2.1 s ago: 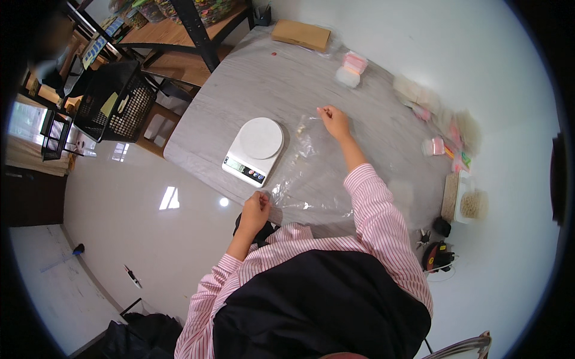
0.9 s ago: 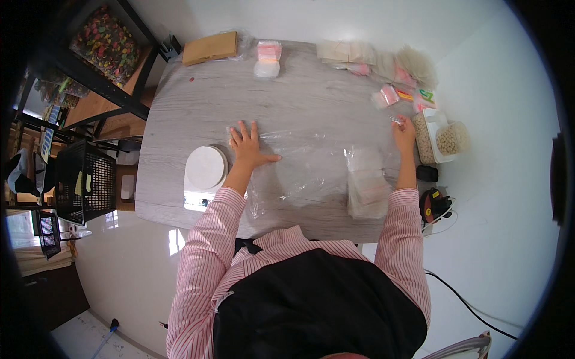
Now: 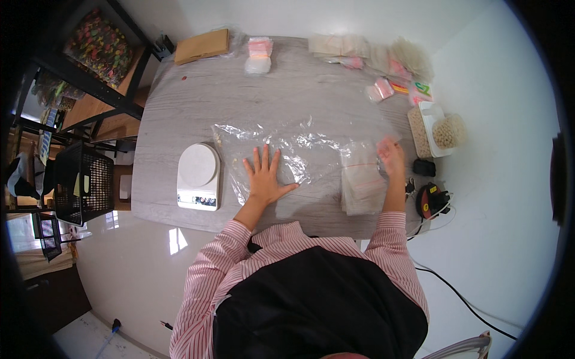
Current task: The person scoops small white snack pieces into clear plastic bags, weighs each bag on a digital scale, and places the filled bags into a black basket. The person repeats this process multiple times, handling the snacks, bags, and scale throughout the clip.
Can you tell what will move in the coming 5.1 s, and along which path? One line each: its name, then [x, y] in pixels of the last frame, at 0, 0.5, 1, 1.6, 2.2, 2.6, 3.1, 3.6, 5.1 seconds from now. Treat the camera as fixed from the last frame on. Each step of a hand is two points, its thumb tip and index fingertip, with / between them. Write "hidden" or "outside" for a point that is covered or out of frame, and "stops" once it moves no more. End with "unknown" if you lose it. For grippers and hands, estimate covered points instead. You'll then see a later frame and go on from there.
large clear plastic bag: [301, 157] [311, 146] [277, 145] [267, 155] [291, 167] [280, 161] [278, 153] [277, 157] [284, 151]
left hand: [296, 185]/[276, 149] [306, 173]/[295, 131] [226, 116]/[248, 115] [224, 149]/[202, 116] [295, 115]/[280, 105] [278, 103]/[273, 98] [264, 88]/[260, 79] [268, 95]/[262, 85] [261, 111]/[258, 89]
right hand: [388, 140]/[388, 137] [375, 134]/[378, 124] [277, 163]/[278, 162] [274, 208]/[269, 204] [292, 213]/[287, 207] [323, 176]/[326, 177] [328, 170]/[336, 164] [331, 168]/[336, 162] [335, 144]/[348, 137]

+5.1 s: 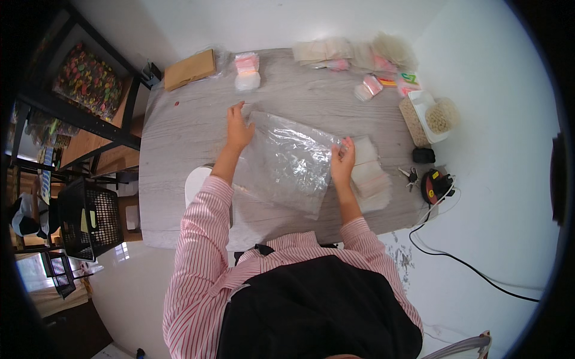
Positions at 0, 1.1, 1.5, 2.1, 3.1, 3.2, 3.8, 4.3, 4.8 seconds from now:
large clear plastic bag: [286, 162] [286, 167] [290, 149] [280, 145] [290, 161] [288, 157] [284, 136] [285, 147] [283, 141]
left hand: [258, 126]/[251, 105] [248, 156]/[243, 140] [267, 130]/[278, 103] [252, 158]/[231, 149] [247, 153]/[244, 149] [247, 152]/[242, 144] [235, 135]/[244, 139] [234, 130]/[244, 139] [270, 167]/[252, 141]
right hand: [334, 147]/[346, 138] [318, 172]/[329, 161] [317, 143]/[337, 118] [310, 134]/[319, 117] [318, 127]/[317, 126] [318, 125]/[318, 125] [323, 130]/[325, 127] [327, 131]/[325, 132] [311, 129]/[320, 115]

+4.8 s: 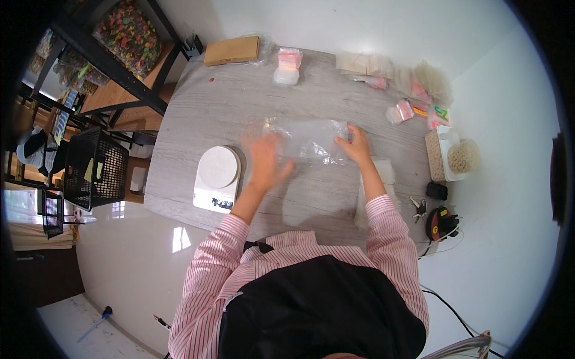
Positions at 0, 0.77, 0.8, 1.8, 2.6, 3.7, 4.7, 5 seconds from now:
large clear plastic bag: [307, 142] [307, 138] [307, 138] [308, 138] [307, 140] [320, 142] [246, 74] [248, 79]
flat brown cardboard box: [232, 50] [232, 50] [232, 50] [232, 50] [232, 50] [232, 50] [239, 52] [226, 38]
left hand: [288, 163]/[278, 134] [273, 153]/[280, 139] [272, 152]/[280, 139] [279, 146]/[263, 129] [303, 143]/[288, 136] [215, 169]/[210, 154] [228, 68]/[236, 39] [214, 53]/[226, 29]
right hand: [336, 137]/[348, 126] [342, 148]/[343, 148] [342, 149]/[343, 148] [330, 149]/[345, 138] [328, 164]/[323, 150] [331, 155]/[336, 152] [266, 97]/[272, 91] [271, 96]/[276, 92]

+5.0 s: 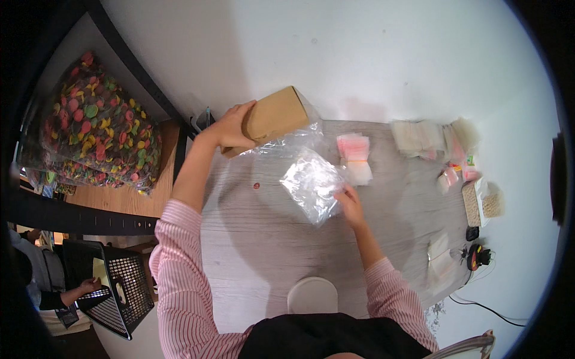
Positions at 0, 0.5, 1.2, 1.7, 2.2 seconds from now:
large clear plastic bag: [314, 185] [283, 116] [293, 114] stops
flat brown cardboard box: [265, 120] [269, 146] [276, 135] [277, 142] [277, 142]
left hand: [252, 145]/[254, 101] [255, 171]/[263, 125] [274, 160]/[278, 124] [277, 175]/[270, 153] [169, 322]/[178, 303]
right hand: [334, 193]/[333, 183] [303, 130]/[311, 121] [325, 251]/[327, 243] [347, 280]/[351, 276] [193, 351]/[176, 341]

